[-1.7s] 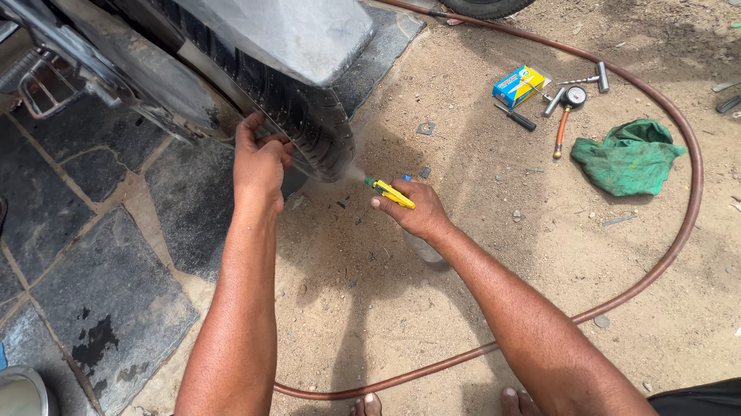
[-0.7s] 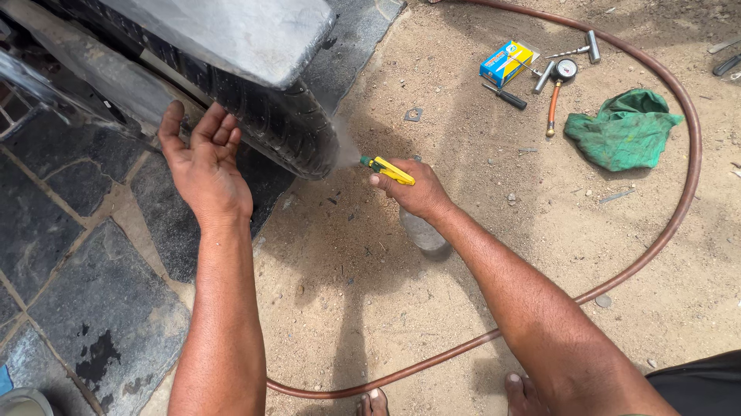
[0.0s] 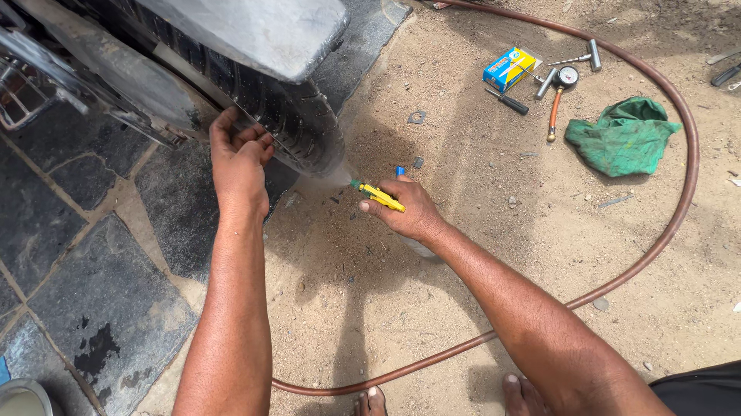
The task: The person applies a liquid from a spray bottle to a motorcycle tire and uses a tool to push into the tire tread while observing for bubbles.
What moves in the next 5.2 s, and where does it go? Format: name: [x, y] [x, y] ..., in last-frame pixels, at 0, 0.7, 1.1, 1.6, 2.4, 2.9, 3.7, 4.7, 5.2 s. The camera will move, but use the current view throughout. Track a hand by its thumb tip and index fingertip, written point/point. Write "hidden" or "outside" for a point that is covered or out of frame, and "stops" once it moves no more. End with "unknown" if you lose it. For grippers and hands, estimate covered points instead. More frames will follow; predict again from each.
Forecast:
left hand: [258, 147]/[236, 109] [241, 147]/[211, 110] [271, 157]/[254, 127] [257, 151]/[239, 119] [253, 154]/[227, 115] [268, 157]/[247, 122] [245, 150]/[212, 110] [250, 153]/[217, 109] [264, 160]/[242, 129]
right hand: [361, 209]/[381, 202] [354, 210]/[371, 201] [357, 207]/[376, 202] [370, 190]/[388, 191] [371, 184]/[384, 182] [364, 201]/[384, 197] [359, 202]/[379, 199] [370, 190]/[389, 193] [369, 188]/[385, 185]

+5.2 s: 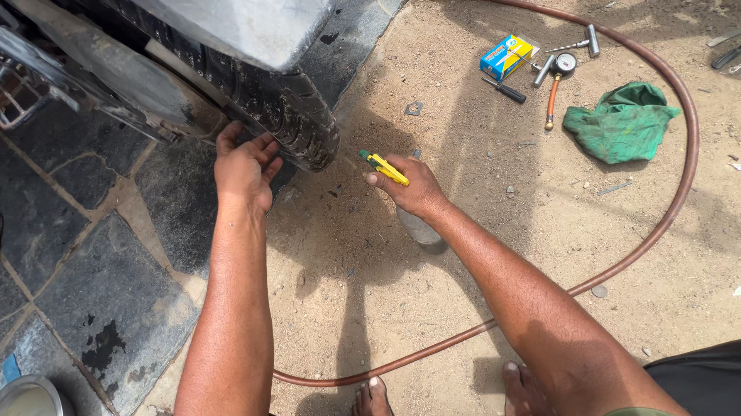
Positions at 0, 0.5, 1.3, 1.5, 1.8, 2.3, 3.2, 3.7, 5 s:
clear spray bottle with yellow and green sprayer: [413, 218] [414, 218] [399, 228] [397, 228] [400, 229] [412, 220] [419, 217] [416, 216] [413, 216]
left hand: [260, 153]/[236, 121] [259, 154]/[237, 114] [233, 139]/[196, 94] [239, 141]/[204, 98] [251, 145]/[224, 105] [239, 143]/[209, 101] [292, 162]/[267, 127] [293, 162]/[271, 129] [256, 144]/[233, 99]
right hand: [366, 179]/[382, 175] [366, 180]/[378, 174] [348, 200]/[366, 190] [347, 202]/[365, 189] [348, 201]/[365, 188] [366, 180]/[378, 174] [371, 176]/[388, 179] [369, 174]/[385, 173] [364, 174]/[380, 171]

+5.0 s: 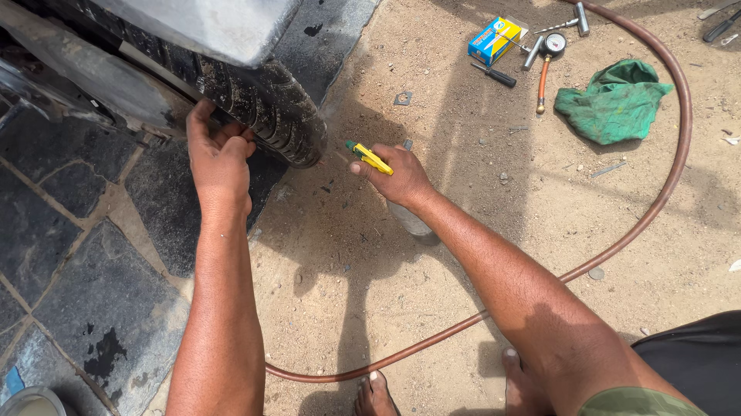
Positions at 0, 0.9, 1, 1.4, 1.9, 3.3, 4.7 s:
left hand: [238, 144]/[212, 99] [219, 140]/[179, 89] [218, 140]/[176, 89] [249, 146]/[217, 108] [268, 156]/[245, 118] [270, 160]/[242, 120] [275, 165]/[270, 140]
right hand: [352, 169]/[369, 165] [348, 169]/[373, 171] [349, 169]/[371, 170] [353, 183]/[365, 173] [343, 183]/[362, 176] stops

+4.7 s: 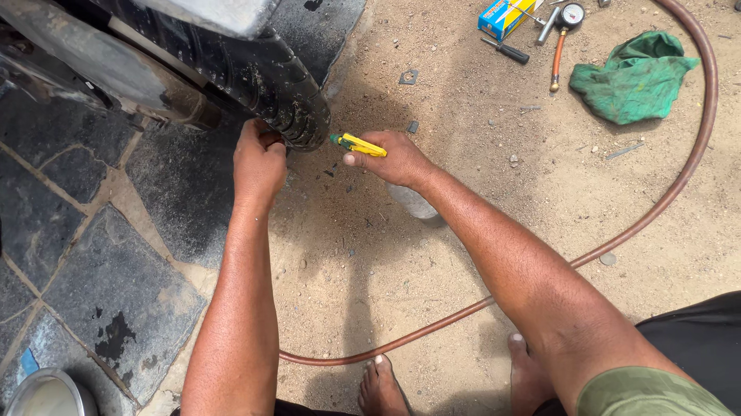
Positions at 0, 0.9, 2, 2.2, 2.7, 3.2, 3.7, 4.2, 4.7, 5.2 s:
left hand: [275, 147]/[269, 121] [269, 144]/[264, 114] [225, 126]/[205, 75] [219, 122]/[186, 73] [259, 137]/[239, 94] [224, 124]/[195, 84] [261, 138]/[242, 95] [244, 127]/[226, 90] [223, 125]/[191, 79] [256, 137]/[242, 98]
right hand: [344, 162]/[364, 161] [343, 158]/[361, 158] [341, 159]/[360, 158] [343, 157]/[362, 158] [345, 156]/[363, 157] [344, 156]/[364, 157] [346, 158]/[363, 155] [351, 146]/[368, 148] [350, 144]/[371, 147] [346, 157]/[369, 156]

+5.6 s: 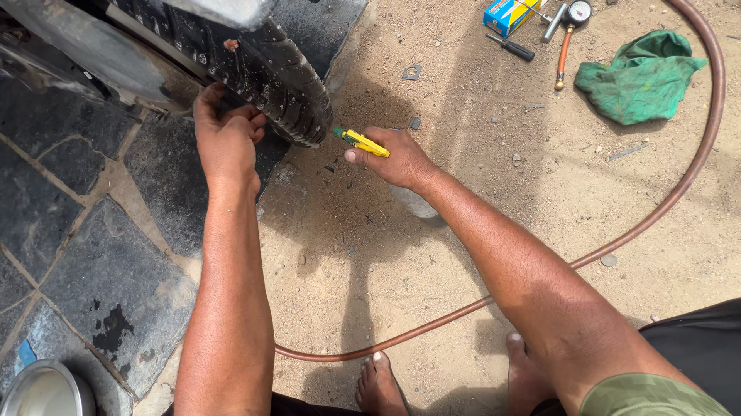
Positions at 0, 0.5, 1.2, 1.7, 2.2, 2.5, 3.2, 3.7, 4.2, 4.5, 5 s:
black motorcycle tire: [269, 73] [256, 78] [255, 65] stops
left hand: [243, 124]/[223, 83] [255, 130]/[234, 95] [270, 122]/[253, 94] [247, 119]/[221, 76] [199, 110]/[170, 71] [241, 132]/[233, 105] [243, 126]/[234, 93] [234, 123]/[213, 85] [194, 107]/[161, 66] [206, 113]/[176, 75] [236, 126]/[222, 94]
right hand: [345, 157]/[367, 156] [357, 142]/[374, 144] stops

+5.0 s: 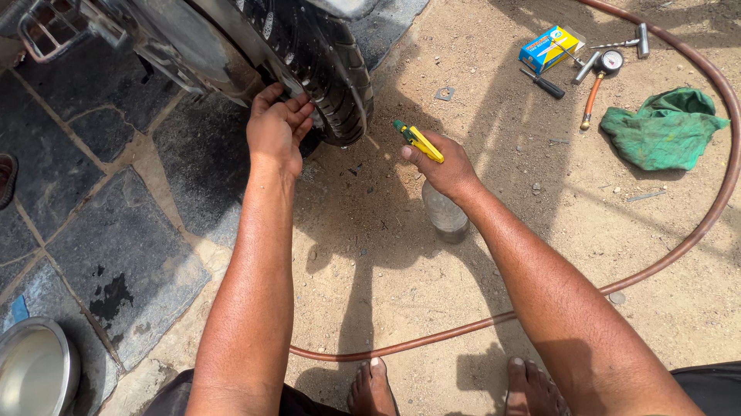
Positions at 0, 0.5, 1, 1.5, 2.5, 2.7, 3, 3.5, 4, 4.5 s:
left hand: [291, 114]/[282, 83] [291, 111]/[279, 77] [282, 106]/[268, 65] [248, 83]/[223, 37] [296, 118]/[287, 80] [288, 116]/[274, 75] [271, 108]/[253, 64] [257, 93]/[235, 57] [288, 118]/[282, 93] [288, 115]/[283, 88]

